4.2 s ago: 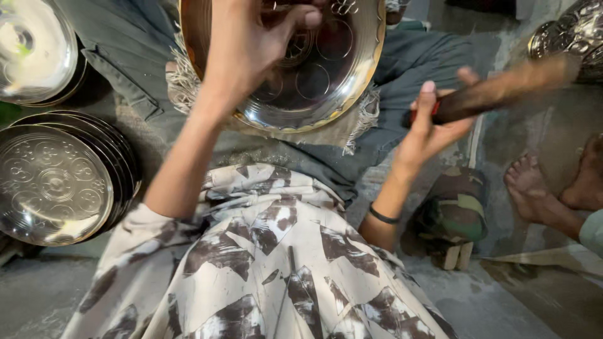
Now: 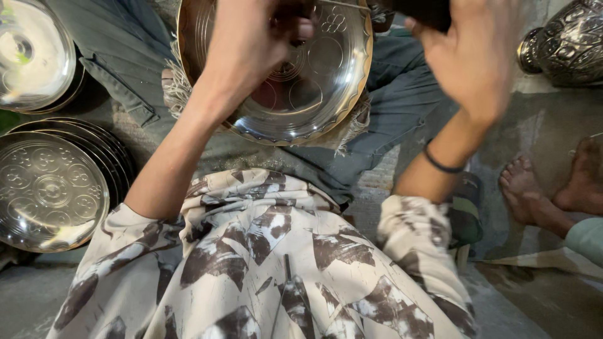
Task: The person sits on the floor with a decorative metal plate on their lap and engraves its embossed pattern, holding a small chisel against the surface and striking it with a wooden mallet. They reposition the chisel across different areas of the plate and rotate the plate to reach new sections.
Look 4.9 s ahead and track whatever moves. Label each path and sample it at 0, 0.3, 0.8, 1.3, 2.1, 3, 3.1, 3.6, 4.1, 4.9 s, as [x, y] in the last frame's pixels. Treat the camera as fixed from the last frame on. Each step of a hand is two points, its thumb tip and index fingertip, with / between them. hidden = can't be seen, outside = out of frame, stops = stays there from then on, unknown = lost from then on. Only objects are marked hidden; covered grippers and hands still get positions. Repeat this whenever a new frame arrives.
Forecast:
engraved metal plate with gold rim: [278, 58] [278, 58] [281, 39] [282, 47] [278, 54] stops
wooden mallet stick with red tape: [424, 11] [425, 15] [414, 28] [402, 32] [412, 53] [463, 34] [461, 47] [427, 87] [411, 98] [412, 62]
small metal chisel: hidden [184, 10] [213, 27] [258, 22] hidden hidden [337, 18] [353, 48] [348, 51] [352, 27]
left hand: [278, 25]/outside [217, 21]/[213, 1] [229, 21]/[222, 5] [257, 29]/[262, 11] unknown
right hand: [424, 19]/outside [367, 62]/[389, 43] [365, 52]/[389, 37] [367, 68]/[403, 15] [381, 70]/[401, 53] [415, 56]/[474, 32] [404, 76]/[450, 60] [381, 126]/[428, 110] [365, 135]/[416, 121] [380, 117]/[428, 88]

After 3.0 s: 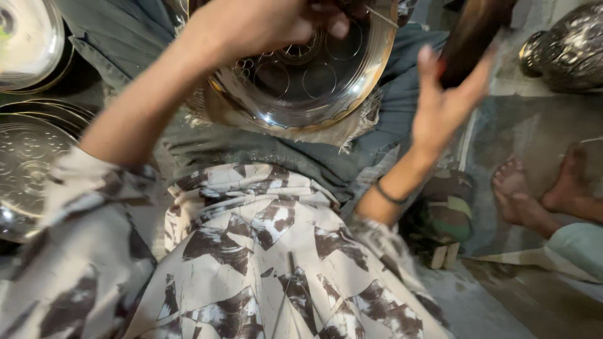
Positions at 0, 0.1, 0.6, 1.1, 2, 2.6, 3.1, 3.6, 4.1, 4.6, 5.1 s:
wooden mallet stick with red tape: [474, 33] [469, 47] [432, 85] [417, 96] [419, 59] [442, 78] [398, 32] [424, 36] [437, 35] [474, 64] [398, 96]
small metal chisel: hidden [348, 9] [362, 41] [357, 44] [365, 19] [347, 24] hidden hidden hidden [327, 77] [326, 88]
left hand: [329, 28]/[347, 15] [332, 29]/[348, 17] [336, 41]/[348, 33] [332, 35]/[341, 32] [360, 15]/[335, 28] [344, 23]/[326, 30] unknown
right hand: [423, 53]/[485, 32] [409, 73]/[457, 58] [382, 123]/[432, 109] [367, 132]/[422, 120] [383, 114]/[435, 87] [377, 120]/[432, 91] [410, 76]/[431, 34] [384, 80]/[425, 48] [393, 58]/[444, 34] [400, 107]/[454, 90] [380, 125]/[430, 104]

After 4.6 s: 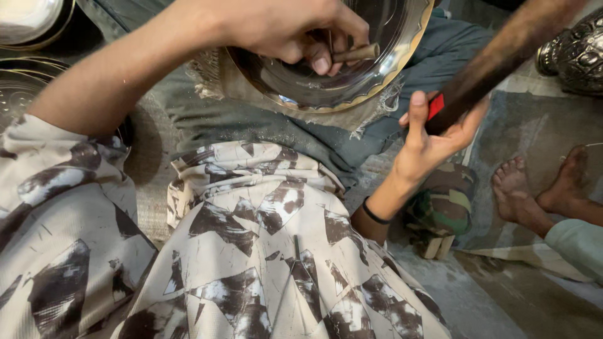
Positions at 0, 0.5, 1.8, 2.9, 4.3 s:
wooden mallet stick with red tape: [504, 55] [417, 83] [450, 7] [405, 104] [433, 89]
small metal chisel: [349, 55] [345, 68] [299, 14] [347, 73] [342, 65]
left hand: [296, 59]/[346, 56] [311, 69]/[355, 71] [290, 41]/outside [307, 73]/[333, 73] [309, 63]/[341, 63]
right hand: [419, 96]/[477, 82] [394, 113]/[451, 94] [441, 14]/outside [388, 131]/[429, 108] [379, 128]/[421, 98]

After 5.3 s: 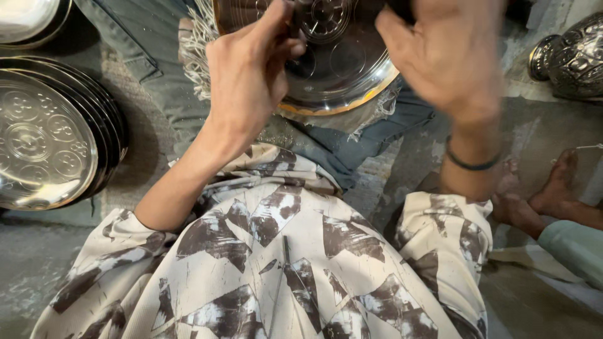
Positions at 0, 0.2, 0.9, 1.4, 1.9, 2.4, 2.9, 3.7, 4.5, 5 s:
wooden mallet stick with red tape: [403, 9] [380, 7] [409, 31] [452, 51] [398, 43] [392, 44] [410, 71] [466, 62] [426, 66] [404, 70]
small metal chisel: [294, 19] [283, 19] [314, 24] [334, 27] [330, 37] [331, 45] [338, 62] hidden hidden hidden
left hand: [275, 50]/[289, 8] [286, 41]/[281, 13] [302, 40]/outside [305, 47]/[320, 28] [293, 50]/[321, 23] [297, 60]/[326, 37] [294, 74]/[331, 64] [391, 76]/[469, 55] [377, 97]/[428, 74] [368, 102]/[414, 77]
right hand: [404, 28]/[409, 0] [411, 36]/[402, 3] [395, 60]/outside [404, 92]/[474, 47] [415, 69]/[473, 15] [401, 74]/[425, 60] [393, 112]/[440, 78] [397, 106]/[449, 89] [131, 181]/[145, 176] [114, 188]/[135, 185]

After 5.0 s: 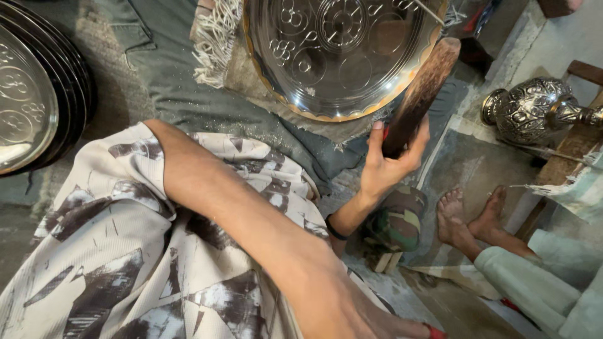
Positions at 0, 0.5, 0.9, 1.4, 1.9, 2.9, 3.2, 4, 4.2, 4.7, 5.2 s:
wooden mallet stick with red tape: [421, 97] [419, 97] [418, 95] [418, 95] [418, 95] [422, 94] [422, 94] [424, 94] [423, 94] [433, 95] [524, 143]
small metal chisel: hidden hidden hidden hidden hidden hidden hidden hidden hidden [366, 74] [356, 58]
left hand: [371, 119]/[415, 105] [369, 120]/[414, 105] [369, 120]/[412, 104] [368, 120]/[412, 105] [368, 120]/[411, 105] [378, 121]/[408, 113] [380, 121]/[405, 116] [430, 301]/[436, 295] [456, 292]/[453, 280] [416, 104]/[370, 82] [397, 75]/[356, 72]
right hand: [114, 159]/[129, 160] [101, 156]/[118, 158] [105, 154]/[120, 147] [112, 158]/[123, 143] [133, 157]/[142, 134] [378, 123]/[412, 106] [381, 124]/[418, 107] [382, 123]/[421, 109] [382, 125]/[418, 108] [390, 127]/[429, 110] [433, 138]/[495, 144]

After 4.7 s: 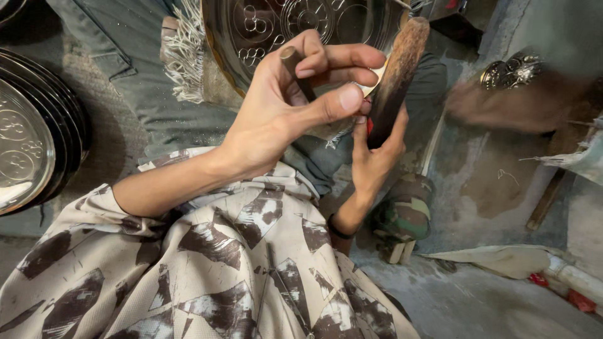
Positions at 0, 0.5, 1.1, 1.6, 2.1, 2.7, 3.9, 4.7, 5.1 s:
wooden mallet stick with red tape: [397, 82] [488, 118] [469, 137] [429, 159] [449, 132] [447, 106] [393, 44] [419, 49] [370, 42]
small metal chisel: [300, 75] [289, 61] hidden hidden [344, 89] [340, 81] hidden [286, 41] [284, 41]
left hand: [350, 97]/[307, 82] [328, 73]/[294, 74] [330, 46]/[334, 35] [335, 72]/[346, 53] [315, 88]/[336, 84] [302, 81]/[343, 79] [284, 54]/[315, 25] [290, 53]/[285, 19] [286, 53]/[283, 22]
right hand: [360, 118]/[396, 96] [400, 124]/[463, 121] [393, 115]/[447, 109] [364, 121]/[398, 111] [389, 128]/[430, 125] [376, 113]/[420, 99] [381, 33]/outside [373, 50]/[402, 38] [397, 47]/[429, 17]

